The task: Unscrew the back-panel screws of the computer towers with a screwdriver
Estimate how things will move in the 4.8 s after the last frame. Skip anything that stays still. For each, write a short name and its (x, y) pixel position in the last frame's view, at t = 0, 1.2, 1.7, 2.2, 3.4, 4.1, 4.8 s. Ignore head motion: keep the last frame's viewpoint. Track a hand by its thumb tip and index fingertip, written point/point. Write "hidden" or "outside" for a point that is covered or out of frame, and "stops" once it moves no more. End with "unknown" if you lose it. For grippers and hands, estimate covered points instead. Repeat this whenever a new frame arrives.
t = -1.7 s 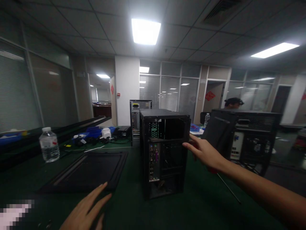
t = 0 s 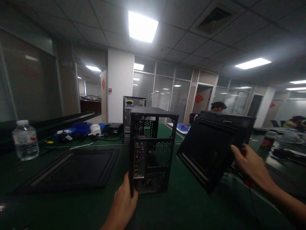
red and black screwdriver: (250, 186) hidden hidden (183, 128) (179, 136) (182, 152) (179, 151)
black computer side panel: (73, 169) (82, 166) (91, 160) (100, 154) (127, 148) (126, 149) (126, 150)
black computer side panel: (210, 152) (206, 144) stops
left hand: (133, 186)/(134, 174) outside unknown

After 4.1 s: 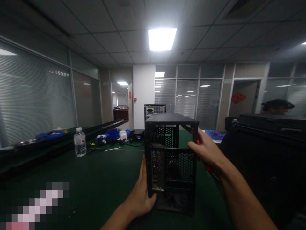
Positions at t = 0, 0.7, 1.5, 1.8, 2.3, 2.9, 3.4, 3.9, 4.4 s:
red and black screwdriver: (209, 169) (206, 168) (199, 158) (191, 176) (170, 152) (142, 118) (138, 123) stops
black computer side panel: (146, 157) (145, 159) (136, 161) (137, 156) (136, 154) (136, 154) (130, 155) (126, 160) (125, 159)
left hand: (158, 189)/(146, 160) (155, 192)/(144, 163) (143, 197)/(134, 167) (135, 186)/(135, 165) (135, 184)/(134, 165) (135, 184)/(134, 164) (133, 192)/(134, 164) (58, 208)/(71, 203) (69, 204)/(71, 206)
right hand: (189, 142)/(183, 130) (188, 142)/(183, 132) (193, 157)/(193, 146) (194, 179)/(191, 177) unknown

